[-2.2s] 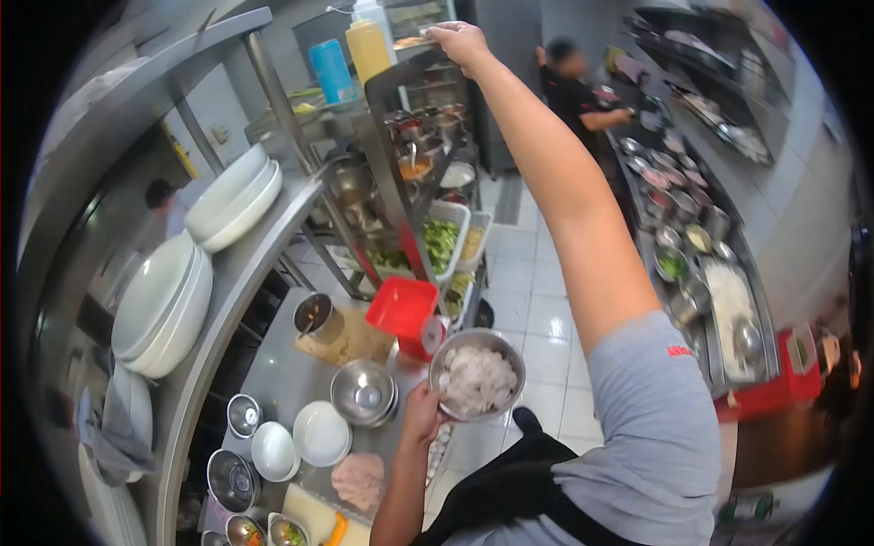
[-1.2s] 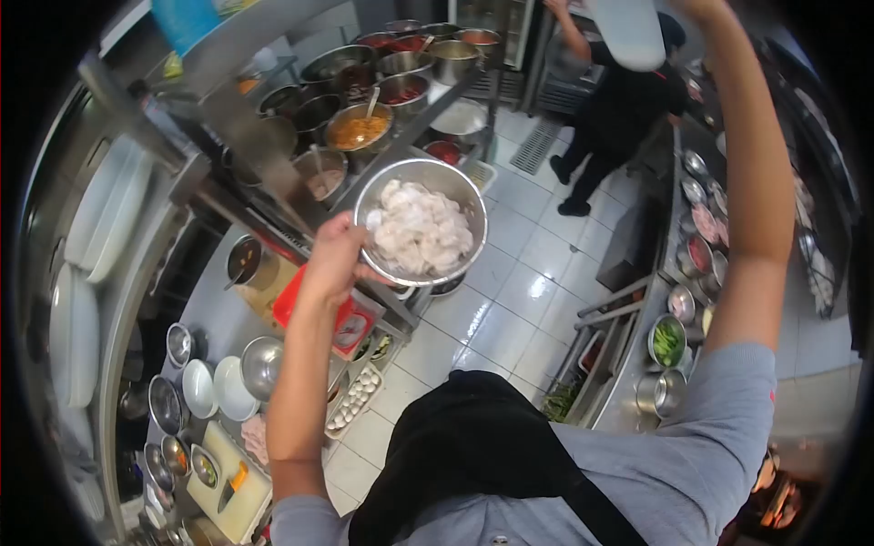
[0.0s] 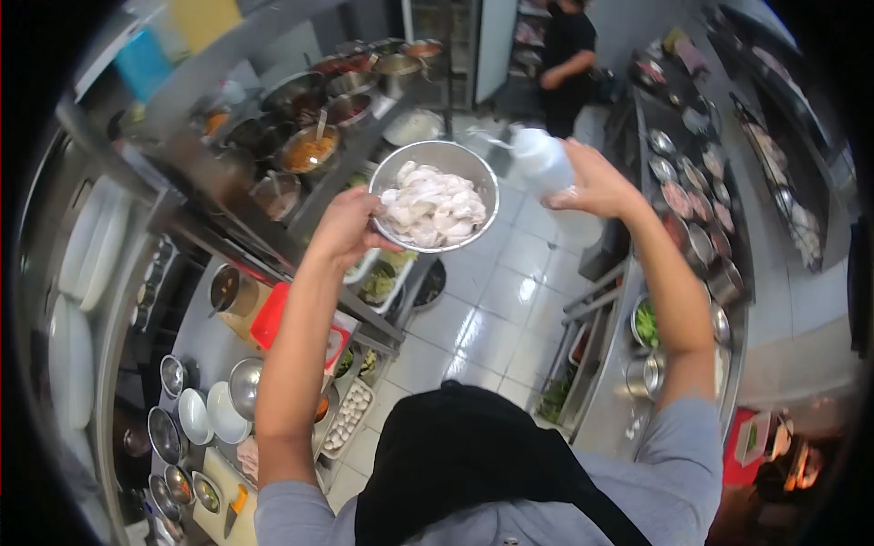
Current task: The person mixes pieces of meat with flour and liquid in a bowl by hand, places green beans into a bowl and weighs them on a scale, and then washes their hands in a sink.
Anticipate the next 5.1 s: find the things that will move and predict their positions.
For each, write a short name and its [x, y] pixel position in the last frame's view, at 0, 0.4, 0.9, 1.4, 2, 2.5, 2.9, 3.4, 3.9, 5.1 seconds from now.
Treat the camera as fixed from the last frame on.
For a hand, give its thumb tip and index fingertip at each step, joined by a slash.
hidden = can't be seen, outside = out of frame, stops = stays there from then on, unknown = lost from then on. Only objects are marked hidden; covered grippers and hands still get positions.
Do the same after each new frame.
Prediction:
steel bowl of raw meat pieces: [433, 197] [344, 208] [328, 365] [296, 408] [298, 524] outside outside outside outside outside
translucent white squeeze bottle: [557, 184] outside outside hidden hidden hidden hidden hidden hidden hidden
left hand: [381, 201]/[392, 191] [288, 234]/[298, 214] [298, 397]/[297, 386] [276, 441]/[274, 424] [299, 539]/[295, 531] outside outside outside outside outside
right hand: [555, 201]/[548, 158] outside outside [282, 20]/[298, 8] [304, 518]/[280, 514] outside outside outside outside outside

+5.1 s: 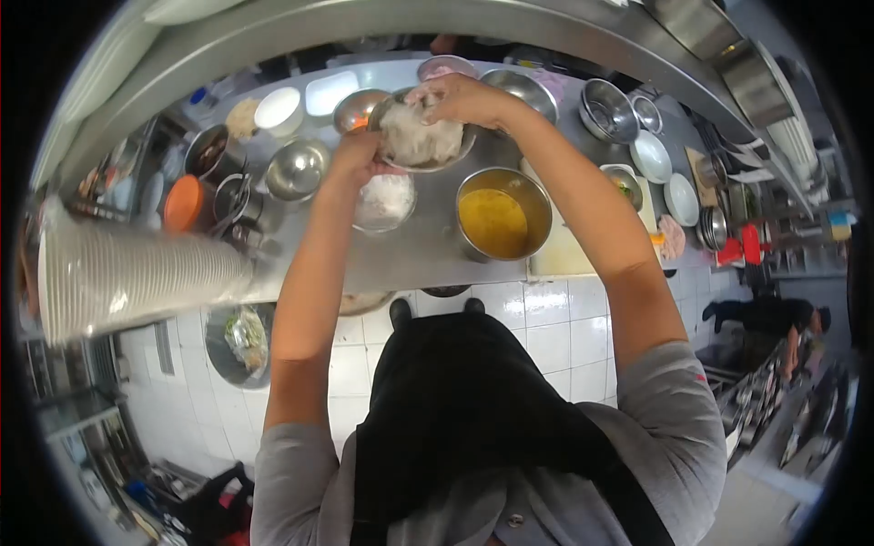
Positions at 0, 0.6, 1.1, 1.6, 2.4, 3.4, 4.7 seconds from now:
steel bowl of raw meat pieces: [422, 130] [420, 128] [431, 120] [440, 134] [435, 135] [437, 158] [430, 139]
steel bowl with flour residue: [382, 199] [382, 199] [382, 199] [382, 199] [379, 198] [367, 208] [367, 208]
left hand: [390, 133]/[395, 127] [393, 132]/[395, 119] [406, 125]/[414, 120] [413, 125]/[415, 122] [289, 190]/[305, 207] [415, 157]/[410, 147] [298, 201]/[300, 197]
right hand: [434, 127]/[414, 103] [412, 130]/[430, 106] [431, 112]/[429, 86] [438, 91]/[442, 79] [408, 209]/[405, 228] [455, 133]/[453, 116] [434, 92]/[440, 84]

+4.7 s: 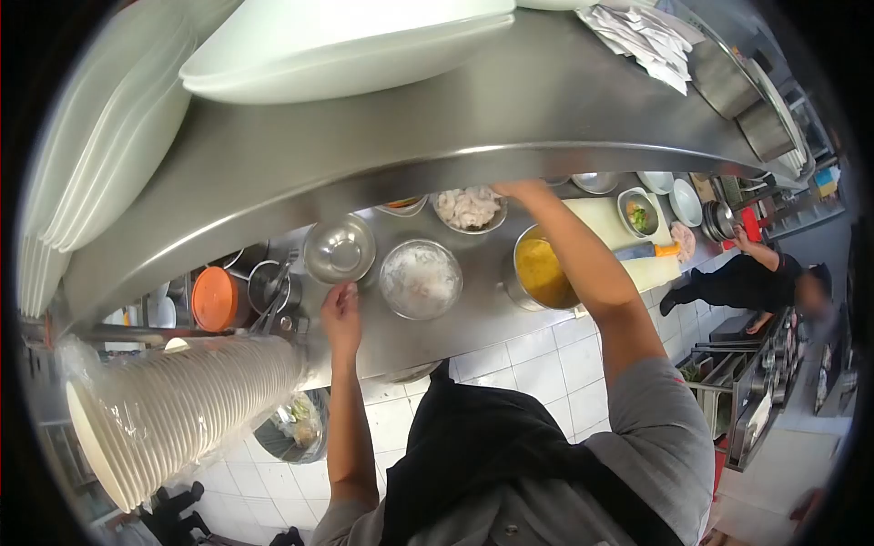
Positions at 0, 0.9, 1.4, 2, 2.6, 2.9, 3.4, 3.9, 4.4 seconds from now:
steel bowl with flour residue: [421, 280] [421, 280] [421, 280] [421, 279] [571, 271] [664, 311] [658, 327] [636, 310] [687, 321]
empty steel mixing bowl: [340, 248] [337, 249] [338, 254] [336, 259] [379, 305] [642, 309] [668, 325] [643, 306] [661, 302]
left hand: [354, 285]/[352, 280] [321, 279]/[334, 281] [324, 282]/[331, 286] [323, 282]/[327, 283] [351, 323]/[352, 316] [615, 299]/[610, 287] [478, 254]/[474, 240] [479, 256]/[478, 243] [509, 178]/[510, 153]
right hand: [481, 159]/[482, 147] [478, 159]/[475, 158] [463, 156]/[465, 155] [448, 234]/[445, 226] [623, 261]/[618, 244] [694, 314]/[691, 303] [681, 332]/[678, 324] [660, 310]/[655, 301] [678, 313]/[675, 301]

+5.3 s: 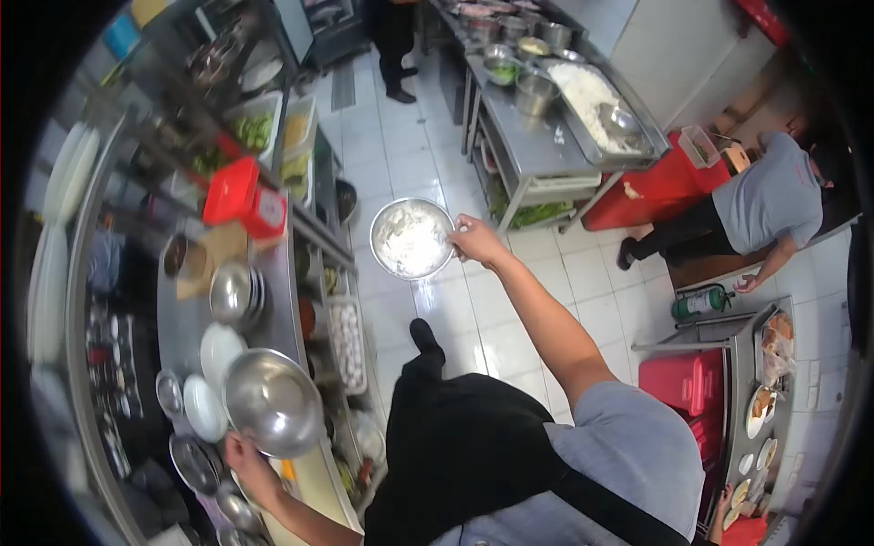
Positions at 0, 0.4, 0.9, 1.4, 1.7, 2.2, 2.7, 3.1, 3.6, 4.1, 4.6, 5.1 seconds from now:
steel bowl with flour residue: [412, 239] [461, 108] [477, 23] outside outside outside hidden hidden hidden hidden hidden hidden
empty steel mixing bowl: [272, 401] [351, 146] [348, 94] [362, 38] [378, 24] [383, 22] [372, 20] [323, 49] [348, 104] [403, 207] [362, 345] [377, 506]
left hand: [246, 425]/[248, 438] [315, 155]/[308, 161] [323, 95]/[319, 95] [345, 37]/[340, 38] [362, 22]/[358, 21] [370, 18]/[367, 17] [356, 19]/[353, 21] [311, 60]/[311, 65] [354, 114]/[363, 116] [427, 217]/[437, 212] [514, 328]/[528, 321] [544, 410]/[554, 404]
right hand: [448, 232]/[456, 231] [482, 109]/[489, 111] [490, 22]/[492, 24] outside outside outside outside [361, 13]/[362, 16] [326, 96]/[327, 99] [372, 205]/[366, 204] [334, 326]/[327, 323] [344, 490]/[338, 486]

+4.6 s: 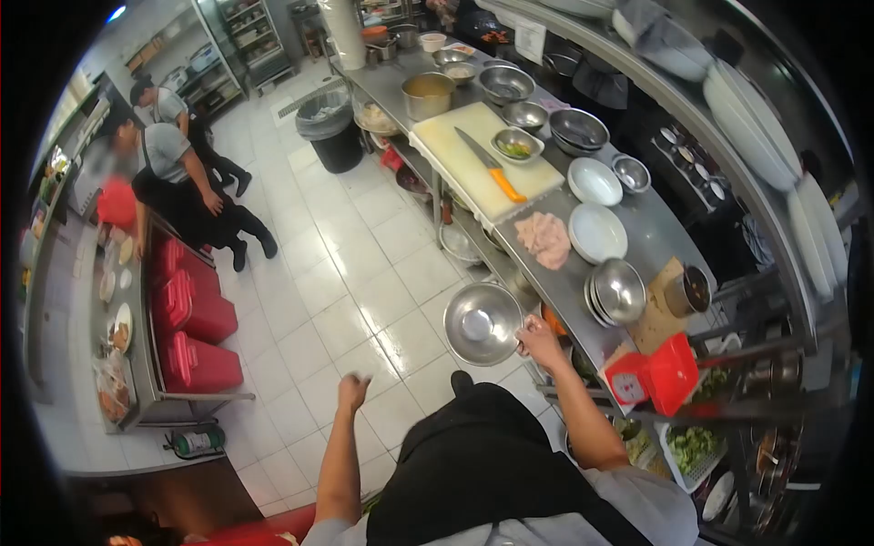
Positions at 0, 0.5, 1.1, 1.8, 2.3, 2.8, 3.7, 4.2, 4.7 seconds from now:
empty steel mixing bowl: [483, 325] [416, 192] [429, 117] [380, 90] [353, 103] [343, 101] [339, 105] stops
left hand: [362, 392]/[352, 401] [316, 326]/[309, 334] [360, 96]/[362, 99] [406, 64]/[409, 66] [413, 64]/[416, 66] [422, 60]/[426, 64] [428, 49]/[429, 56] stops
right hand: [515, 330]/[522, 329] [445, 193]/[451, 194] [447, 117]/[451, 118] [375, 86]/[377, 88] [341, 99]/[342, 100] [329, 98]/[330, 99] [324, 102]/[325, 103] stops

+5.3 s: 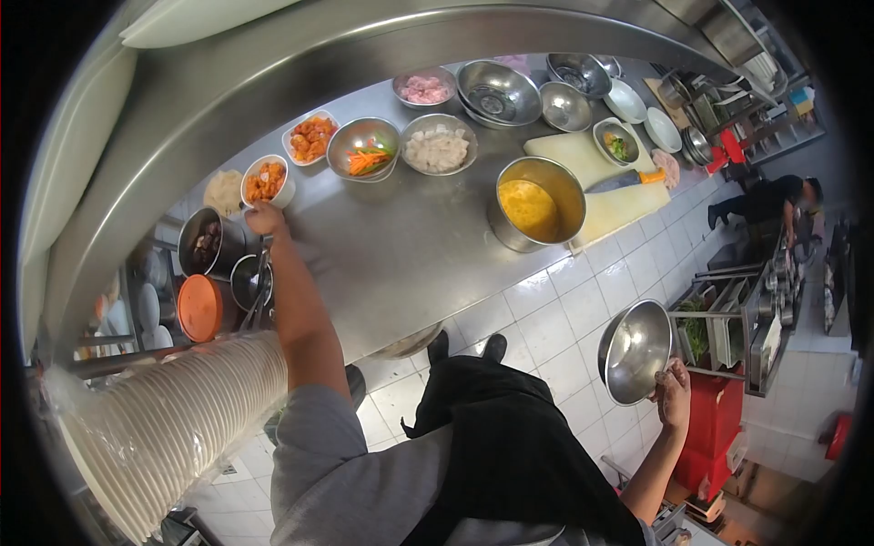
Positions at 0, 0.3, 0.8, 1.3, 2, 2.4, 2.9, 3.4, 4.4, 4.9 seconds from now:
empty steel mixing bowl: [636, 352] [634, 352] [633, 346] [634, 346] [630, 355] [607, 435] [582, 492] [565, 515] [591, 443] [556, 374]
round white paper bowl: [266, 183] [266, 182] [267, 183] [268, 183] [250, 171] [474, 349] [672, 482] outside hidden hidden

